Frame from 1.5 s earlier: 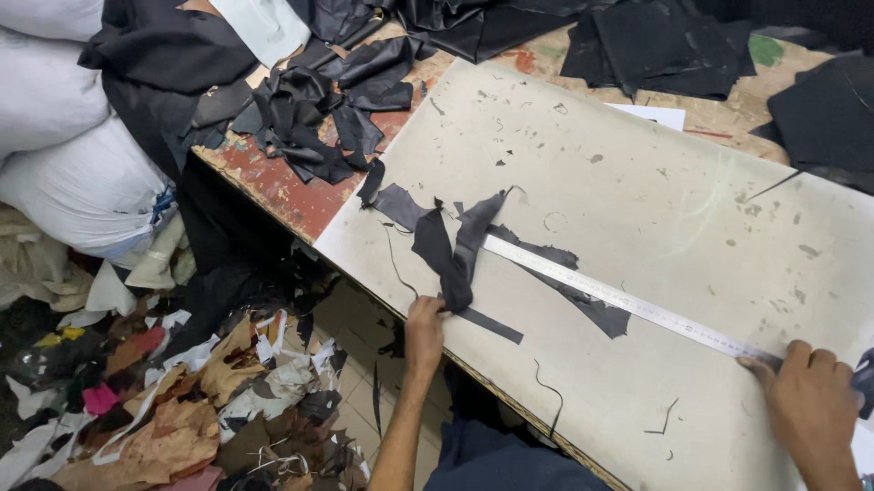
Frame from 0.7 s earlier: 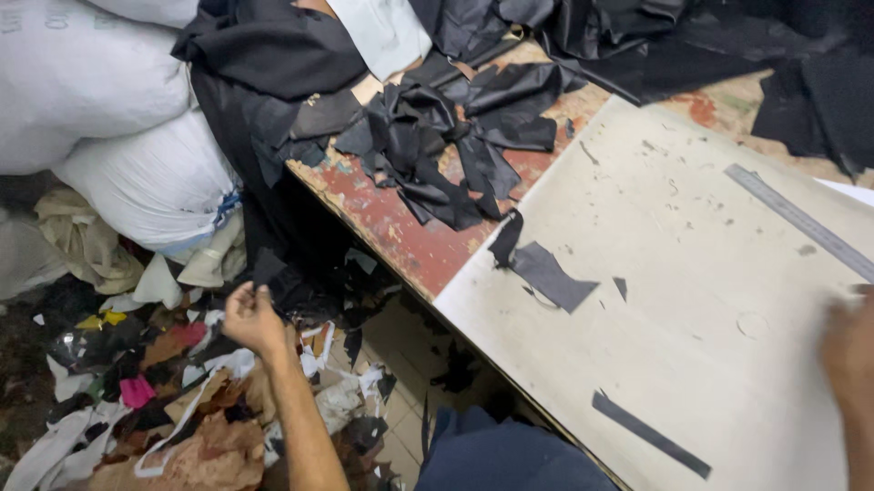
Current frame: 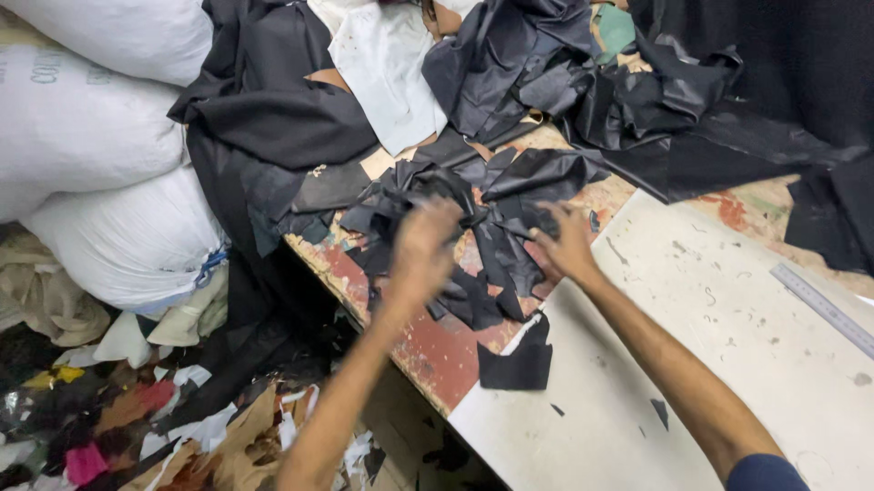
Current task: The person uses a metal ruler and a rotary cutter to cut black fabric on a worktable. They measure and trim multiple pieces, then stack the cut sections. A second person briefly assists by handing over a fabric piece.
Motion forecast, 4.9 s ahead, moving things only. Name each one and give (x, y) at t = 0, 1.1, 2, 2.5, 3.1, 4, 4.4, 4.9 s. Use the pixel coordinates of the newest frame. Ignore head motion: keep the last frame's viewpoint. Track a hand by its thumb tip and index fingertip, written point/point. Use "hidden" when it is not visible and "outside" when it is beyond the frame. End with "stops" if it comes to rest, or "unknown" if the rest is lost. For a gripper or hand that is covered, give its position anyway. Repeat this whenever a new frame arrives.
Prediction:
left hand: (447, 248)/(456, 213) (634, 416)/(617, 386) outside outside (733, 385)/(727, 379) outside outside (640, 427)/(611, 374)
right hand: (526, 227)/(533, 193) outside outside outside outside outside outside outside

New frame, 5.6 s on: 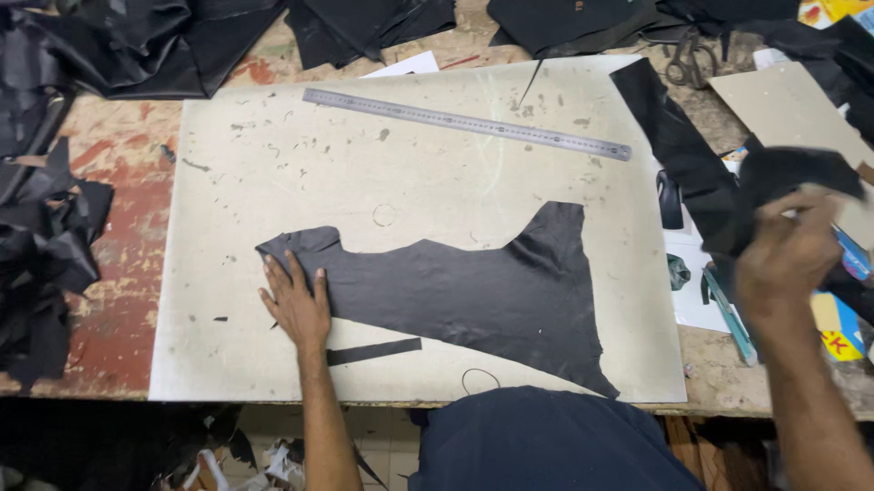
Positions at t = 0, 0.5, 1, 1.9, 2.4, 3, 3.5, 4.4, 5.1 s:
large irregular black leather piece: (457, 289) (457, 289) (457, 289) (457, 289) (457, 289) (464, 294) (408, 342) (68, 145) (73, 167)
rectangular black fabric strip: (792, 177) (512, 274) (509, 294) (492, 285) (504, 280) (718, 282) (718, 282) hidden hidden
left hand: (320, 269)/(285, 250) (423, 325)/(408, 305) (424, 296)/(417, 288) (412, 319)/(407, 306) (389, 318)/(377, 298) (416, 317)/(401, 303) (402, 326)/(394, 300) (84, 375)/(44, 361) (46, 283)/(22, 280)
right hand: (772, 215)/(772, 220) (499, 364)/(489, 311) (506, 360)/(509, 306) (537, 343)/(549, 297) (584, 293)/(585, 285) (588, 355)/(607, 350) (504, 366)/(506, 374) (50, 216)/(36, 191) (208, 147)/(210, 118)

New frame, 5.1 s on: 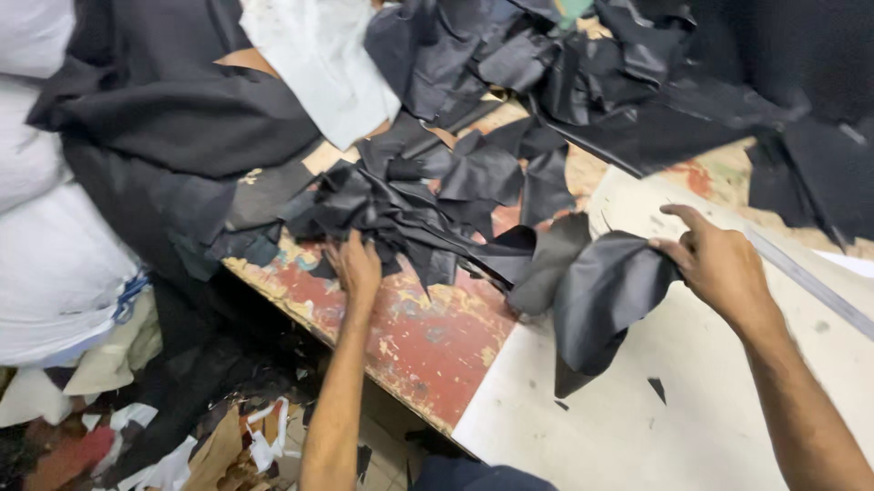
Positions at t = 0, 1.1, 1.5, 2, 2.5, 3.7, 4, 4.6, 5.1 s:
long black leather strip: (608, 286) (602, 411) (610, 303) (641, 247) (670, 211) stops
ragged black leather scrap: hidden (528, 295) (528, 295) (528, 295) (541, 287) (636, 291) (603, 303) (569, 327) (640, 192)
crumpled black leather scrap with thin tail: hidden hidden hidden hidden hidden (459, 234) (459, 234) (459, 234) (449, 266)
left hand: (373, 236)/(357, 222) (428, 373)/(431, 352) (457, 289)/(449, 291) (605, 334)/(624, 316) (519, 342)/(515, 313) (484, 308)/(495, 302) (460, 282)/(470, 281) (417, 208)/(424, 201) (567, 390)/(576, 399)
right hand: (657, 247)/(669, 219) (750, 442)/(753, 433) (749, 311)/(758, 303) (670, 233)/(650, 210) (543, 349)/(542, 299) (546, 316)/(549, 280) (518, 327)/(506, 316) (512, 372)/(501, 360) (679, 166)/(744, 148)

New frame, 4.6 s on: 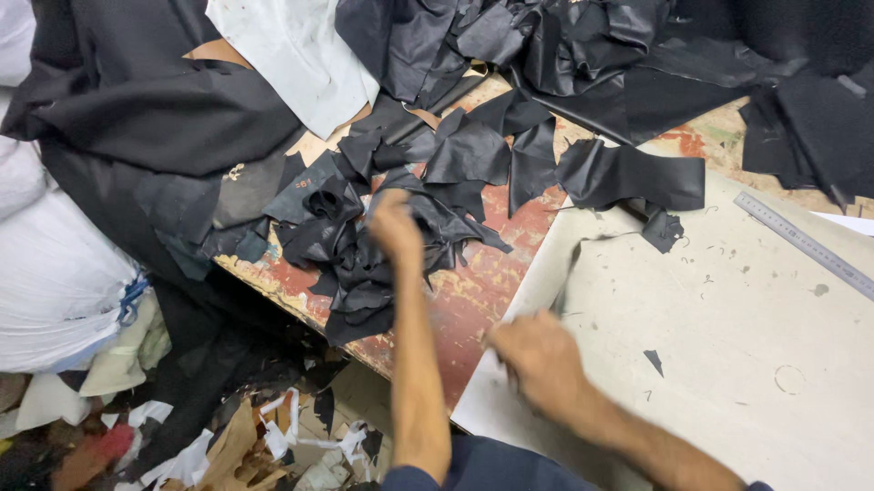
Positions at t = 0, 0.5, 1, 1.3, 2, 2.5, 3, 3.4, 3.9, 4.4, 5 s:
ragged black leather scrap: (557, 303) (629, 160) (604, 176) (604, 176) hidden hidden hidden hidden hidden hidden hidden
crumpled black leather scrap with thin tail: (444, 225) (434, 249) (495, 296) (592, 301) (608, 167) (608, 167) (608, 167) (608, 167) (608, 167) (608, 167) hidden
long jagged black leather offcut: hidden hidden hidden (416, 259) (416, 213) (411, 266) (628, 297) (647, 388) (645, 431) (695, 364) (568, 205)
left hand: (401, 192)/(408, 185) (561, 365)/(570, 373) (529, 349)/(519, 321) (416, 248)/(415, 241) (347, 227)/(362, 182) (257, 271)/(268, 224) (399, 382)/(404, 303) (514, 478)/(531, 448) (626, 483)/(624, 465) outside (418, 321)/(417, 309)
right hand: (503, 351)/(491, 340) (668, 130)/(736, 106) (489, 283)/(493, 251) (583, 249)/(577, 248) (570, 235)/(611, 185) (550, 246)/(540, 242) (853, 286)/(850, 278) outside/(853, 470) outside/(678, 438) (711, 388)/(729, 366) (424, 331)/(402, 280)

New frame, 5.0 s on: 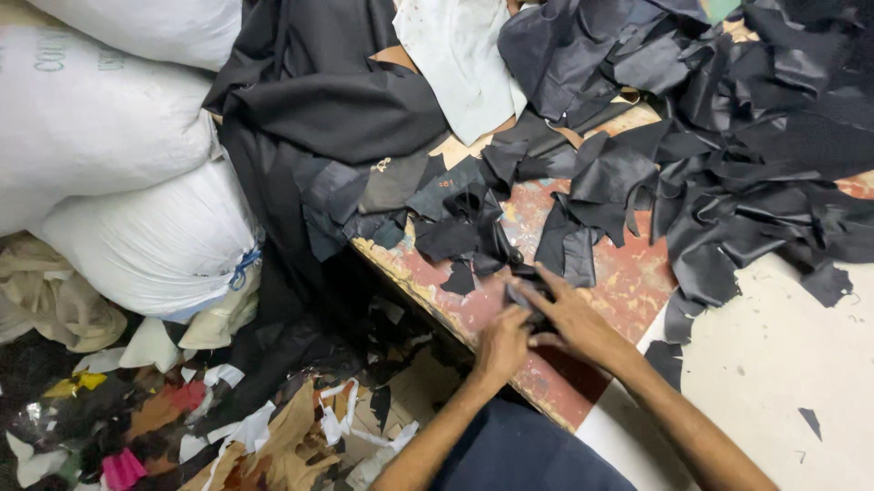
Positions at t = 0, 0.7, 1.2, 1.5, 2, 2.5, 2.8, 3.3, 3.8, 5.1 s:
grey-green leather scrap: (448, 188) (465, 187) (419, 164) (333, 142) (352, 170) (511, 161) stops
thin looped black leather offcut: hidden hidden hidden hidden (700, 332) (755, 393) outside outside outside outside
angular black leather offcut: hidden hidden hidden hidden hidden (628, 393) (672, 400) (686, 456) outside outside
left hand: (530, 334)/(528, 322) (432, 184)/(438, 173) (366, 140)/(383, 127) (271, 147)/(270, 109) (318, 166)/(306, 138) (685, 390)/(719, 354) (718, 389)/(749, 381) outside outside/(717, 462) outside
right hand: (540, 344)/(526, 290) (577, 300)/(572, 279) (525, 207)/(530, 166) (523, 239)/(505, 207) (732, 301)/(721, 303) (822, 375)/(794, 376) outside outside outside outside

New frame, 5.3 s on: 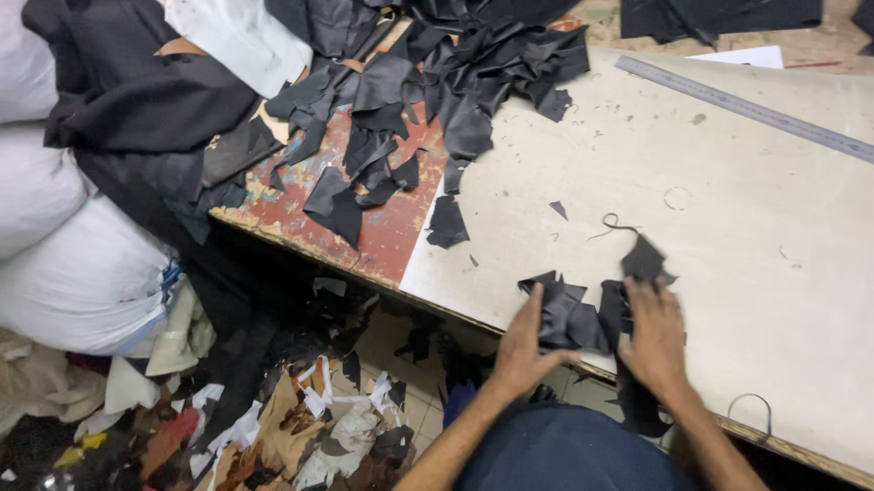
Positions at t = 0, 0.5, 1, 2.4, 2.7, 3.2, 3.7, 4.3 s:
angular black leather offcut: (567, 316) (385, 361) hidden hidden hidden hidden hidden hidden
tapered black leather piece with ragged edge: (335, 207) (335, 207) (335, 207) (360, 232) (348, 261) (361, 279) (703, 255) (700, 299)
left hand: (574, 350)/(538, 287) (373, 381)/(360, 368) (374, 349)/(340, 311) (349, 293)/(347, 282) (339, 286)/(337, 278) (310, 258)/(308, 248) (604, 214)/(595, 206) (588, 240)/(574, 244)
right hand: (627, 332)/(636, 279) (489, 280)/(471, 260) (373, 348)/(357, 340) (373, 292)/(349, 281) (389, 253)/(359, 230) (457, 304)/(458, 300) (855, 334)/(842, 314) (604, 317)/(669, 281)

